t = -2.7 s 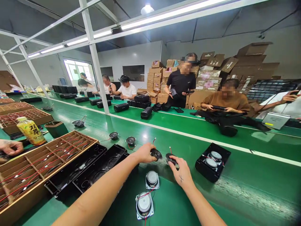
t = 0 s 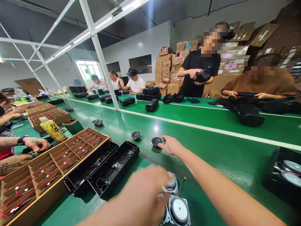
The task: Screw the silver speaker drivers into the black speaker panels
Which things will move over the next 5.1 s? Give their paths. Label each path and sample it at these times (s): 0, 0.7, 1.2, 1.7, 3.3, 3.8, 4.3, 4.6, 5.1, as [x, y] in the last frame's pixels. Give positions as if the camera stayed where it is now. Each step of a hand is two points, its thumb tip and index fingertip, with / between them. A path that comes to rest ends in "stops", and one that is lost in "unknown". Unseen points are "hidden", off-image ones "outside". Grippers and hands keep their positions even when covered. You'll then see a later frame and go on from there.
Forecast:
silver speaker driver: [136, 136] [142, 138] [160, 142] outside hidden hidden hidden hidden hidden
silver speaker driver: [157, 143] [163, 145] [198, 180] hidden hidden hidden hidden hidden hidden
left hand: [159, 171]/[159, 160] [144, 136]/[142, 135] [163, 137]/[163, 138] outside/[176, 224] outside outside outside outside outside

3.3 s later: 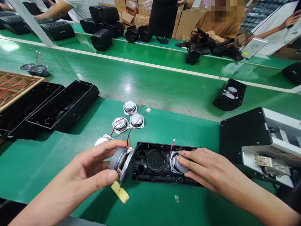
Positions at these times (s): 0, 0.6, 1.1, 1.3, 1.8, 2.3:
silver speaker driver: [122, 163] [125, 164] [128, 166] [139, 173] [169, 169] [165, 164]
left hand: [119, 171]/[124, 146] [123, 164]/[128, 145] [123, 165]/[128, 145] [133, 171]/[136, 148] [155, 170]/[166, 165] [152, 166]/[162, 160]
right hand: [188, 172]/[178, 161] [189, 172]/[179, 161] [190, 172]/[179, 161] [183, 163]/[179, 159] [183, 161]/[181, 168] [188, 168]/[185, 167]

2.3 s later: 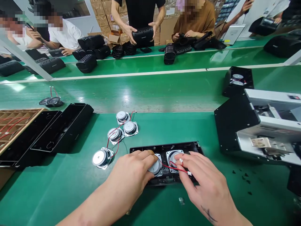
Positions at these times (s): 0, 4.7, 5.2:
black speaker panel: [166, 164] [181, 176] [186, 174]
silver speaker driver: [155, 165] [183, 169] [183, 169]
silver speaker driver: [176, 161] [207, 176] [207, 176]
left hand: [149, 171]/[158, 162] [190, 192]/[216, 179] [190, 192]/[216, 176]

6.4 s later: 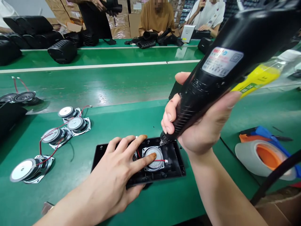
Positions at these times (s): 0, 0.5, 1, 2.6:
black electric screwdriver: [219, 72] [207, 79] [195, 95] [163, 107]
left hand: [146, 179]/[158, 156] [144, 176]/[158, 157] [144, 183]/[157, 157] [131, 192]/[148, 161]
right hand: [249, 78]/[176, 77] [234, 93]/[168, 88] [217, 121]/[159, 105] unknown

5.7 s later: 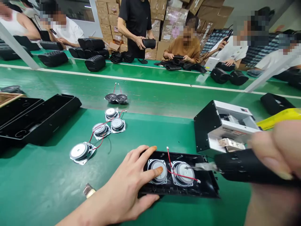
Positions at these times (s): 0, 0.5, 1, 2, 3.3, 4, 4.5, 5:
black speaker panel: [176, 173] [169, 173] [169, 175] [170, 173] hidden [170, 175] [164, 174] [164, 173]
black electric screwdriver: hidden [245, 114] [217, 116] [203, 125] outside [273, 112] [180, 113] [171, 116]
left hand: [153, 194]/[164, 171] [160, 201]/[164, 172] [154, 180]/[156, 162] [156, 177]/[159, 163] unknown

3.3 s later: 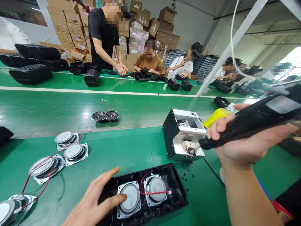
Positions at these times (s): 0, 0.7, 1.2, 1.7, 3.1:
black speaker panel: hidden [141, 201] [133, 204] [133, 203] [129, 204]
black electric screwdriver: [256, 118] [187, 135] [106, 156] [110, 151] [167, 143]

